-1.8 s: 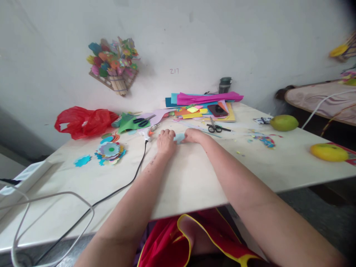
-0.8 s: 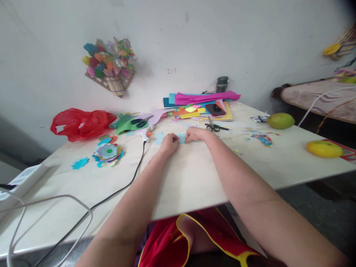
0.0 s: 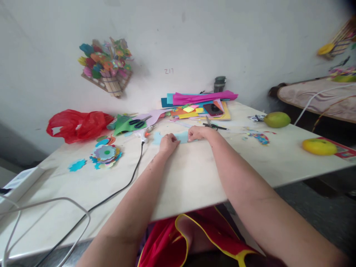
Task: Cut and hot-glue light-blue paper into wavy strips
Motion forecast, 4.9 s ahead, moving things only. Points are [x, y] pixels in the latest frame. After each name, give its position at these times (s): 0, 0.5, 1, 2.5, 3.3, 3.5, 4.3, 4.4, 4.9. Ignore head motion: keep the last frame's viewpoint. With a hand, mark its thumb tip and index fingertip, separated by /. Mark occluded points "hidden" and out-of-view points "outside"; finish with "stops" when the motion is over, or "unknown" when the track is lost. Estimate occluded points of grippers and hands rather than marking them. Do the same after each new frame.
light-blue paper strip: [178, 137] [176, 137] [176, 137] [176, 138] [175, 138] [175, 138] [172, 140] stops
left hand: [178, 142]/[176, 141] [180, 142]/[173, 141] [179, 141]/[172, 140] [183, 141]/[173, 138] [173, 143]/[167, 144] [171, 143]/[167, 145] [165, 143]/[166, 143] [166, 143]/[166, 144] [168, 146]/[164, 145]
right hand: [189, 143]/[189, 141] [188, 143]/[189, 141] [191, 142]/[192, 141] [188, 137]/[185, 138] [184, 143]/[186, 142] [186, 143]/[187, 141] [179, 143]/[176, 143] [178, 144]/[175, 143] [175, 144]/[175, 145]

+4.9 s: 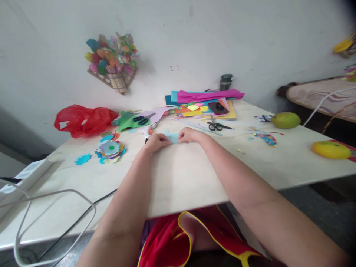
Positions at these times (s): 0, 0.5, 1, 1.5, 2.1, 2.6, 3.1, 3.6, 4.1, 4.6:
left hand: [171, 143]/[168, 143] [169, 142]/[167, 142] [170, 143]/[168, 143] [169, 141]/[167, 144] [169, 141]/[167, 144] [169, 142]/[166, 143] [165, 142]/[162, 143] [160, 141]/[157, 133] [171, 139]/[165, 130] [162, 140]/[160, 133]

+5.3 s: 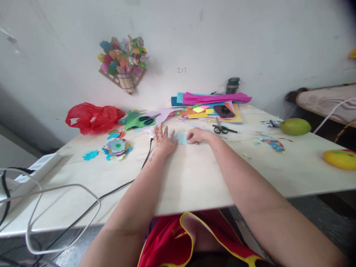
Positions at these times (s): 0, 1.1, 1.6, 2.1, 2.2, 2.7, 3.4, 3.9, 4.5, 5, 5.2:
light-blue paper strip: [181, 139] [182, 137] [186, 137] [185, 137] [185, 137] [183, 139] [188, 139] [190, 139] [189, 138] [189, 139] [188, 133]
left hand: [178, 140]/[174, 131] [167, 140]/[166, 133] [192, 146]/[188, 137] [199, 148]/[189, 138] [198, 148]/[188, 138] [186, 145]/[181, 138] [182, 142]/[184, 142] [183, 143]/[184, 142] [184, 143]/[184, 141] [185, 142]/[185, 139] [180, 133]/[178, 140]
right hand: [189, 143]/[186, 142] [188, 144]/[186, 141] [190, 144]/[186, 142] [191, 141]/[187, 135] [191, 141]/[187, 135] [191, 140]/[188, 138] [193, 137]/[192, 136] [200, 144]/[198, 143] [197, 143]/[196, 144] [196, 143]/[196, 144] [194, 139]/[194, 140]

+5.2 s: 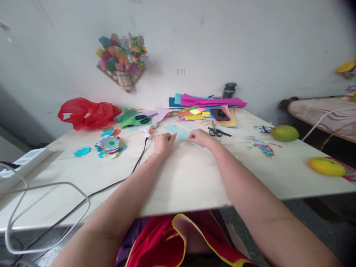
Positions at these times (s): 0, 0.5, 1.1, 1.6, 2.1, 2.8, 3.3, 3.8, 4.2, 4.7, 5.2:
light-blue paper strip: [183, 134] [174, 134] [175, 134] [180, 141] stops
left hand: [176, 134]/[173, 141] [176, 137]/[174, 141] [172, 139]/[172, 140] [177, 137]/[173, 138] [178, 142]/[175, 143] [177, 143]/[174, 141] [180, 144]/[179, 144] [179, 144]/[180, 144] [178, 145]/[179, 144] stops
right hand: [189, 140]/[189, 141] [179, 142]/[179, 143] [175, 145]/[177, 144] [186, 147]/[185, 148] [193, 145]/[190, 146] [187, 143]/[185, 144] [188, 144]/[185, 146] [188, 144]/[185, 145] [187, 143]/[184, 145] [187, 143]/[185, 144] [184, 144]/[183, 144]

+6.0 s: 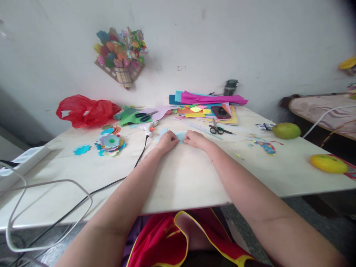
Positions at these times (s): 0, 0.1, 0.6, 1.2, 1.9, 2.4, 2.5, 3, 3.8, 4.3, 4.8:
left hand: [177, 141]/[176, 142] [177, 141]/[176, 142] [177, 140]/[176, 141] [177, 141]/[175, 140] [179, 140]/[177, 131] unknown
right hand: [184, 142]/[186, 143] [184, 142]/[186, 143] [184, 143]/[186, 145] [182, 142]/[185, 143] [187, 143]/[190, 144] [190, 143]/[193, 144] [189, 144]/[192, 144] [192, 143]/[192, 143] [192, 145]/[192, 144] stops

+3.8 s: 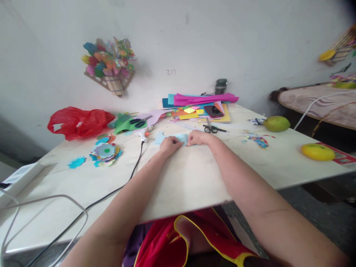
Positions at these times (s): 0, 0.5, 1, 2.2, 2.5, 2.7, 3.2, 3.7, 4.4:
left hand: [182, 144]/[179, 145] [183, 144]/[179, 145] [184, 143]/[179, 146] [179, 141]/[174, 144] [179, 141]/[174, 144] [179, 141]/[174, 144] [180, 141]/[175, 144] [181, 141]/[172, 139] [180, 141]/[173, 139]
right hand: [188, 146]/[188, 145] [190, 146]/[189, 145] [190, 146]/[190, 146] [189, 143]/[190, 142] [189, 142]/[191, 143] [189, 142]/[192, 142] [189, 142]/[194, 140] [189, 142]/[191, 129] [181, 133]/[177, 131]

